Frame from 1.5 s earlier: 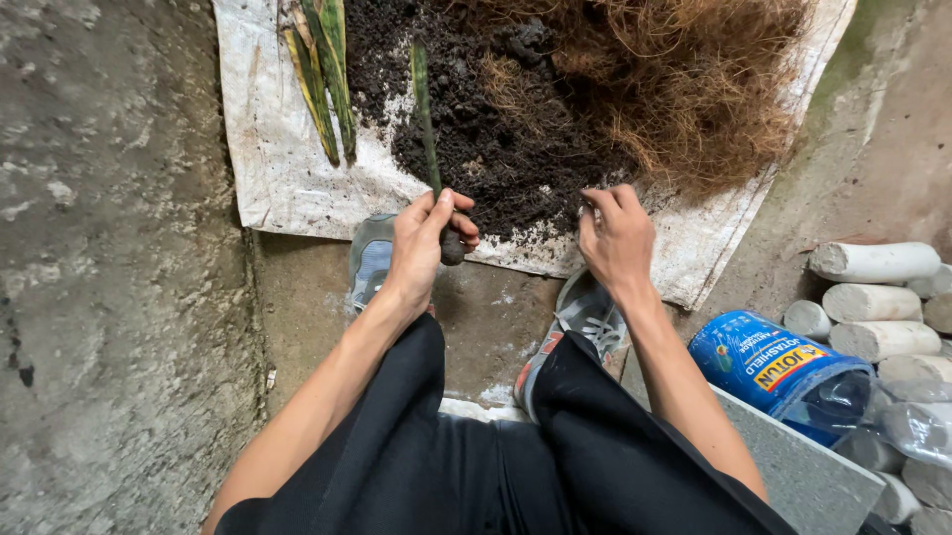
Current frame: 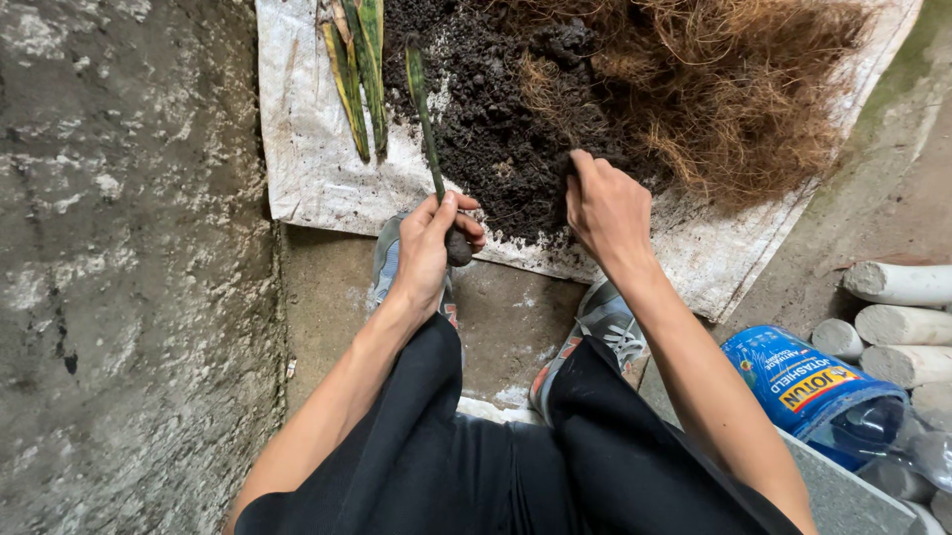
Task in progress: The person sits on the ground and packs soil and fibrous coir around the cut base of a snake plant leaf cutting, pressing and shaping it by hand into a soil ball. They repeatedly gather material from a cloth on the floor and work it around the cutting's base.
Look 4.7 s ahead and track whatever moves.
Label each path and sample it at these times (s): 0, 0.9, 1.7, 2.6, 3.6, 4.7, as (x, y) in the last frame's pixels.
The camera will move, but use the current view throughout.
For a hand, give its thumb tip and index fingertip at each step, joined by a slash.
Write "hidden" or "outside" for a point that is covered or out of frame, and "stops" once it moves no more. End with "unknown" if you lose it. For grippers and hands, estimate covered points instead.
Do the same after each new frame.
snake plant leaf cutting with soil ball: (431, 155) (435, 156) (516, 113) (605, 194) (597, 203) (634, 200)
small clump of dark soil: hidden hidden (629, 205) (625, 259) (672, 264) (640, 256)
left hand: (452, 188)/(477, 200) (454, 192)/(477, 205) (539, 190)/(538, 194) (610, 258)/(601, 267) (598, 249)/(594, 265) (630, 268)/(618, 250)
right hand: (569, 170)/(574, 154) (561, 195)/(574, 181) (651, 222)/(658, 190) (650, 271)/(658, 223) (672, 280)/(696, 274) (640, 276)/(671, 255)

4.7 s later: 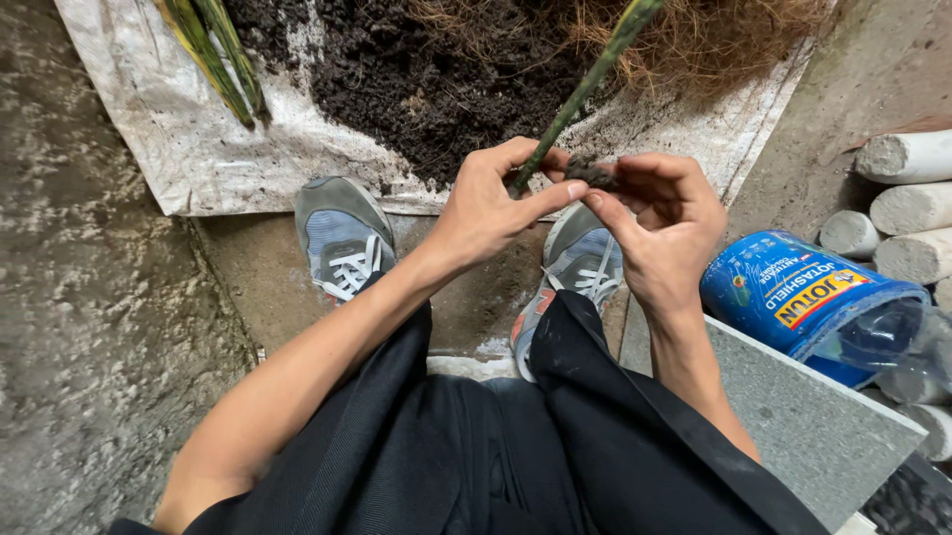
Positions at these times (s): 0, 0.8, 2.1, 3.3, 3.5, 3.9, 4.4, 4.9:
snake plant leaf cutting with soil ball: (573, 104) (589, 73) outside outside outside outside outside outside
left hand: (578, 190)/(566, 169) (564, 167)/(551, 157) outside (443, 25)/(485, 11) (432, 16)/(490, 17) (447, 32)/(503, 30) (443, 30)/(497, 33) (417, 28)/(469, 28)
right hand: (595, 197)/(627, 164) (612, 171)/(652, 152) (594, 53)/(606, 5) (488, 131)/(498, 70) (497, 127)/(498, 79) (510, 131)/(519, 86) (511, 141)/(512, 112) (488, 172)/(505, 116)

